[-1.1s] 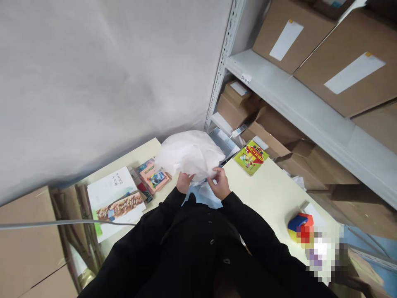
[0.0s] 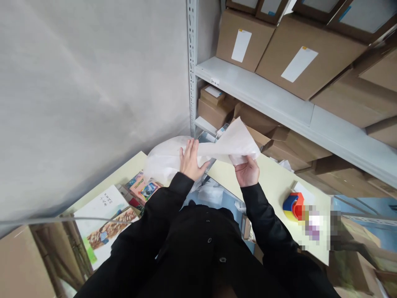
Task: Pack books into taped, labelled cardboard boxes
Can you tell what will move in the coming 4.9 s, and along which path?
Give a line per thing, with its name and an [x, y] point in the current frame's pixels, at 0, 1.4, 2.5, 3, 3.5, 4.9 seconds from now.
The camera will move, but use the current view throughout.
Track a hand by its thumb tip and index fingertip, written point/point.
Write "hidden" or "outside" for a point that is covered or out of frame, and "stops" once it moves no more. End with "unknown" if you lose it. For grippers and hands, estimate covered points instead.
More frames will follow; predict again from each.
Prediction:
white foam wrapping sheet: [231, 145] [241, 189] [239, 187] stops
stack of green picture books: [238, 152] [238, 152] [238, 152] [239, 150] [244, 143] [265, 194]
left hand: [198, 161]/[186, 141] [237, 182]/[234, 168] [233, 166]/[229, 159] unknown
right hand: [247, 156]/[248, 149] [277, 214]/[281, 217] [259, 189]/[263, 184] [239, 160]/[241, 160] [251, 149]/[252, 149] [275, 214]/[275, 211]

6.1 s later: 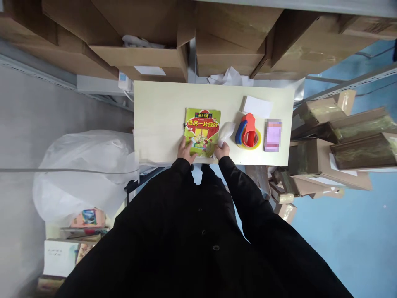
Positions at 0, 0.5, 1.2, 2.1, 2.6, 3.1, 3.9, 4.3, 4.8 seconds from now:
white foam wrapping sheet: [175, 147] [176, 147] [179, 147] [177, 143] [167, 123] [178, 141] [180, 141] [172, 128] [173, 131]
stack of green picture books: [202, 132] [208, 138] [207, 138] [200, 136] [208, 122] [206, 133] [206, 126] [175, 115] [172, 122]
left hand: [196, 154]/[192, 140] [197, 158]/[197, 145] [200, 160]/[198, 148] [199, 158]/[195, 147] [193, 138]/[191, 131] [192, 148]/[191, 142] [218, 142]/[218, 133] [174, 128]/[178, 124] [169, 140]/[160, 129]

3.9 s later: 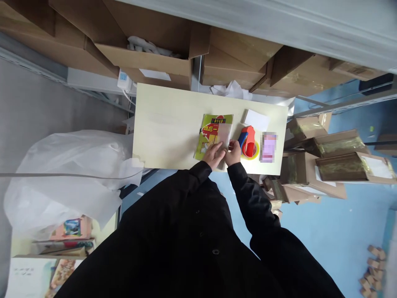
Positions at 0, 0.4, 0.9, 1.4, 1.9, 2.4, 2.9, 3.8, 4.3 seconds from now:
white foam wrapping sheet: [186, 149] [178, 136] [175, 138] [177, 133] [154, 137] [153, 138] [152, 115] [155, 121] [155, 121]
stack of green picture books: [214, 137] [187, 126] [178, 130] [177, 124] [152, 125] [151, 127] [149, 106] [154, 110] [154, 110]
left hand: [223, 152]/[222, 143] [181, 136]/[184, 132] [172, 146]/[164, 135] [180, 141]/[179, 136] [146, 136]/[149, 133] [152, 155]/[142, 145] [148, 135]/[140, 126] [145, 161]/[142, 154] [122, 214]/[119, 208]
right hand: [223, 149]/[226, 143] [192, 146]/[191, 133] [195, 148]/[202, 141] [182, 141]/[190, 136] [173, 145]/[182, 136] [170, 156]/[180, 146] [166, 137]/[173, 128] [222, 171]/[222, 163] [199, 180]/[198, 173]

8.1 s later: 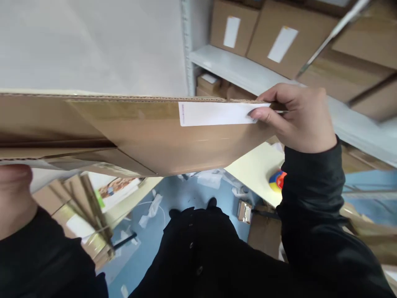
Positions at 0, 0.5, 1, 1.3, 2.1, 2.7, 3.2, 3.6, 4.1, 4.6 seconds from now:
cardboard box with white label: [149, 134] [221, 130] [222, 120] [217, 119] [223, 150] [228, 140] [225, 141] [226, 140] [224, 142] [222, 144]
right hand: [252, 112]/[254, 108] [279, 128]/[282, 126] [278, 135]/[285, 131] [268, 137]/[280, 130] [279, 143]/[283, 144] [274, 151]/[276, 151] [266, 147]/[268, 146] [262, 150]/[264, 148] [260, 147]/[262, 146] [252, 154]/[249, 150]

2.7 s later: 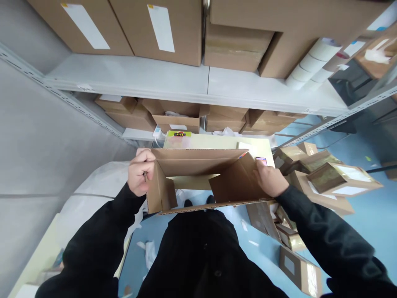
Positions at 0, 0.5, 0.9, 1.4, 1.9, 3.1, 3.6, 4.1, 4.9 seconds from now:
cardboard box with white label: [205, 180] [202, 175] [203, 171] [201, 173] [200, 172] [198, 157] [199, 161] [201, 169] [202, 171]
left hand: [148, 186]/[149, 178] [161, 181]/[155, 178] [170, 179]/[167, 168] [154, 192]/[161, 179] [168, 202]/[173, 183] [159, 166]/[161, 156] [160, 174]/[161, 161] [166, 175]/[157, 158] [189, 195]/[185, 174]
right hand: [256, 169]/[257, 166] [247, 165]/[248, 161] [244, 167]/[245, 162] [241, 165]/[243, 162] [235, 176]/[230, 168] [241, 163]/[236, 155] [240, 171]/[237, 162] [234, 173]/[234, 161] [226, 169]/[228, 146]

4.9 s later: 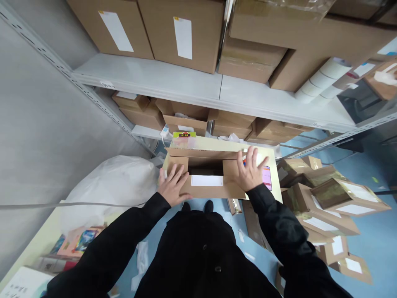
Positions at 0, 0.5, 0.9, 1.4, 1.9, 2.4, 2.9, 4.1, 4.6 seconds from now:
cardboard box with white label: [207, 174] [204, 176] [205, 173] [204, 173] [206, 164] [206, 146] [207, 157] [206, 165] [206, 166]
left hand: [191, 196]/[189, 175] [194, 199]/[188, 165] [194, 189]/[189, 159] [187, 193]/[184, 161] [189, 180]/[184, 146] [189, 172]/[184, 139] [190, 179]/[186, 148] [189, 181]/[185, 156] [208, 189]/[202, 161]
right hand: [230, 174]/[234, 152] [223, 179]/[220, 166] [220, 184]/[221, 160] [225, 195]/[227, 164] [227, 179]/[230, 150] [229, 172]/[231, 142] [230, 180]/[231, 150] [226, 181]/[228, 156] [220, 186]/[225, 159]

